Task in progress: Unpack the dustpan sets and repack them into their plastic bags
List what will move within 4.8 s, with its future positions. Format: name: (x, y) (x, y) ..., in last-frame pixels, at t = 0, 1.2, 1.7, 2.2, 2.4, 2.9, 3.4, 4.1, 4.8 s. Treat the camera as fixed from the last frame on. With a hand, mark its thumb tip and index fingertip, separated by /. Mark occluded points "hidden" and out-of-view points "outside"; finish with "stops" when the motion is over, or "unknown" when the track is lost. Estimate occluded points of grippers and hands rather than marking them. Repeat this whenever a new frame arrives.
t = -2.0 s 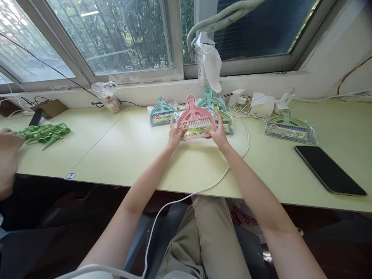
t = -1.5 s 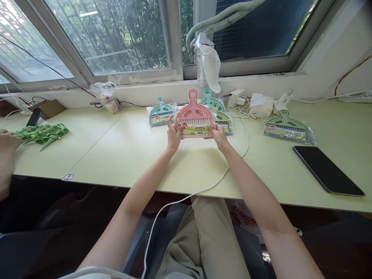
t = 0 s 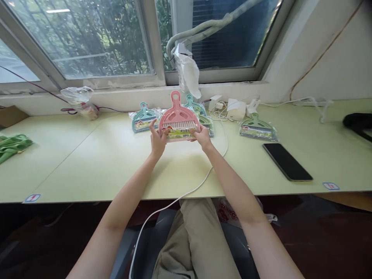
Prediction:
large pink dustpan set in plastic bag: (178, 121) (260, 126) (257, 125) stops
left hand: (168, 129)/(158, 119) (175, 138)/(175, 140) (176, 139)/(175, 143) (176, 140)/(175, 143) stops
right hand: (187, 128)/(191, 126) (270, 133)/(278, 131) (255, 133)/(252, 132) (252, 140)/(243, 131) (252, 140)/(242, 131) (258, 134)/(260, 125) unknown

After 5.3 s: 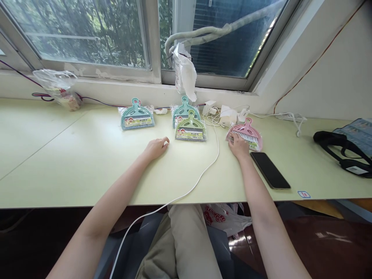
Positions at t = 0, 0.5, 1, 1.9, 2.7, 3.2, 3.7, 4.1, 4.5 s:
teal dustpan: (137, 116) (137, 116) (137, 116) (137, 116) (137, 116) (134, 118) (154, 125) (159, 130) (154, 124)
teal hand brush with blue bristles: (137, 115) (137, 115) (137, 115) (137, 115) (137, 115) (134, 116) (153, 124) (157, 129) (152, 123)
yellow-green printed label card: (138, 121) (138, 121) (138, 121) (138, 121) (138, 121) (134, 124) (157, 129) (160, 137) (159, 129)
clear plastic bag: (137, 117) (137, 117) (137, 117) (137, 117) (137, 117) (134, 118) (154, 124) (158, 130) (155, 125)
left hand: (167, 144)/(168, 143) (167, 144)/(168, 143) (167, 144)/(168, 143) (123, 135)/(126, 130) (125, 135)/(130, 130) (132, 132)/(138, 130) (141, 122)/(144, 121) (149, 127)/(152, 126) (142, 125)/(145, 123)
right hand: (230, 140)/(231, 133) (246, 141)/(240, 137) (240, 141)/(236, 137) (160, 134)/(159, 125) (154, 124)/(156, 124) (149, 120)/(149, 122) (171, 113)/(166, 114) (167, 136)/(162, 132) (172, 134)/(168, 132)

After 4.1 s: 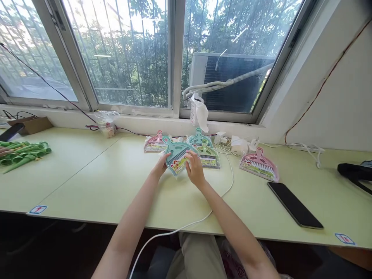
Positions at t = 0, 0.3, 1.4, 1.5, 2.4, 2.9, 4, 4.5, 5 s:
teal dustpan: (179, 155) (175, 150) (180, 156) (182, 158) (184, 158) (183, 157) (184, 157) (184, 156) (168, 147)
teal hand brush with blue bristles: (178, 154) (174, 149) (180, 155) (181, 157) (183, 158) (181, 156) (185, 156) (187, 156) (198, 164)
yellow-green printed label card: (181, 162) (180, 155) (187, 161) (188, 162) (193, 160) (192, 159) (185, 177) stops
clear plastic bag: (179, 156) (177, 151) (183, 157) (182, 161) (163, 160) (146, 159) stops
right hand: (188, 161)/(183, 157) (191, 160)/(187, 158) (191, 157)/(193, 157) (191, 157)/(194, 157) (194, 156)/(196, 156) (194, 157)/(196, 156) (186, 164)/(184, 159) (186, 161)/(185, 160) (196, 161)/(198, 160)

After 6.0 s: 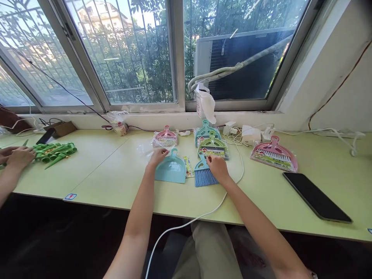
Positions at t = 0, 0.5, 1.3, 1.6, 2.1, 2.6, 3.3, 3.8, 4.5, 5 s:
teal dustpan: (171, 169) (171, 169) (171, 169) (171, 169) (171, 169) (171, 169) (174, 156) (192, 166) (201, 171) (201, 172)
left hand: (168, 151)/(168, 154) (163, 146)/(167, 144) (164, 147)/(169, 146) (165, 147)/(170, 147) (165, 147)/(170, 143) (167, 148)/(170, 142) (168, 146)/(163, 146) (195, 152)/(195, 152) (202, 160)/(200, 156) (202, 161)/(201, 157)
right hand: (209, 158)/(208, 161) (210, 158)/(210, 160) (212, 156)/(212, 159) (206, 162)/(210, 164) (203, 164)/(209, 165) (204, 160)/(209, 162) (205, 155)/(208, 158) (204, 156)/(208, 158) (201, 157)/(200, 156) (198, 158)/(200, 161)

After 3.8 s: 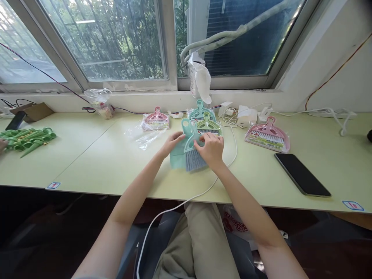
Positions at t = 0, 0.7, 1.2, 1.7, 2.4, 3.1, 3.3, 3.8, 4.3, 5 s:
teal dustpan: (183, 150) (192, 155) (192, 156) (204, 160) (194, 161) (196, 159) (196, 158) (187, 144) (177, 127) (159, 122)
teal hand brush with blue bristles: (194, 150) (192, 154) (192, 155) (202, 157) (192, 161) (194, 160) (194, 159) (189, 143) (176, 126) (159, 122)
yellow-green printed label card: (180, 150) (180, 150) (180, 150) (180, 150) (180, 150) (180, 150) (180, 150) (180, 150) (180, 150) (167, 151)
left hand: (186, 136)/(186, 136) (193, 144)/(192, 140) (193, 145)/(193, 141) (184, 133)/(182, 139) (177, 153)/(178, 151) (175, 156)/(173, 154) (175, 156)/(173, 154) (176, 137)/(184, 132) (167, 130)/(169, 128) (160, 127)/(154, 125)
right hand: (196, 140)/(200, 142) (192, 141)/(192, 140) (189, 142)/(192, 145) unknown

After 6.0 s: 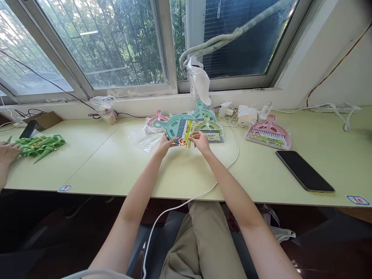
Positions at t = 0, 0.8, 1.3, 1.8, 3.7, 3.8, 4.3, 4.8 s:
teal dustpan: (178, 129) (181, 128) (183, 128) (183, 128) (184, 128) stops
teal hand brush with blue bristles: (177, 128) (181, 127) (182, 128) (181, 128) (183, 128) stops
yellow-green printed label card: (186, 134) (189, 133) (191, 132) (191, 132) (192, 133) stops
clear plastic bag: (146, 141) (146, 141) (146, 141) (146, 141) (146, 141) (146, 141) (144, 134) (135, 133)
left hand: (179, 138)/(173, 131) (183, 140)/(177, 131) (185, 140)/(178, 129) (185, 140)/(178, 129) (187, 141)/(179, 129) (186, 140)/(179, 129) (167, 141)/(165, 134) (149, 137)/(148, 130)
right hand: (187, 137)/(192, 135) (192, 134)/(199, 130) (193, 130)/(196, 132) stops

